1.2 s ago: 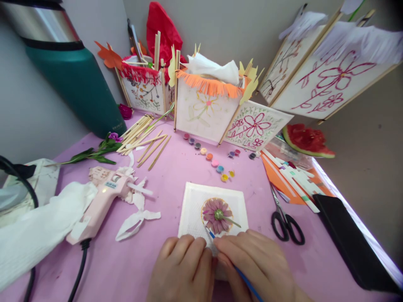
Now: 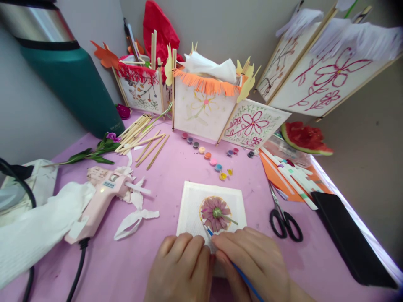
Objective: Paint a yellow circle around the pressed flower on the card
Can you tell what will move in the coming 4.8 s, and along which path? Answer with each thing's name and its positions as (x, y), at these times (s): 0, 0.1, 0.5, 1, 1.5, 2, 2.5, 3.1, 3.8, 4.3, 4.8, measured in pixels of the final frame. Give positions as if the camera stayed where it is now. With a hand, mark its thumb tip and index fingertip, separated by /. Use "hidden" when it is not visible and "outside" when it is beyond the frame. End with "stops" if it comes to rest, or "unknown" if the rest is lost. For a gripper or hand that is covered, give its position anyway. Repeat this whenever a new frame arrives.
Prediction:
blue paintbrush: (246, 280) (247, 280) (251, 277) (337, 248) (262, 165) (337, 230) (280, 272) (274, 270) (280, 268) (289, 266) (293, 265)
right hand: (223, 252)/(213, 244) (225, 254)/(214, 247) (229, 255)/(219, 251) (300, 230)/(280, 233) (246, 167)/(239, 180) (290, 219)/(275, 221) (247, 254)/(234, 246) (243, 254)/(231, 248) (249, 252)/(236, 247) (257, 250)/(244, 248) (260, 251)/(247, 249)

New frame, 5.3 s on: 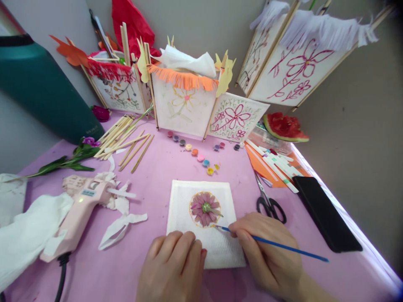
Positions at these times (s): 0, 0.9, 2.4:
blue paintbrush: (269, 242) (273, 243) (298, 217)
right hand: (244, 234)/(233, 237) (245, 233)/(234, 235) (267, 215)/(252, 221)

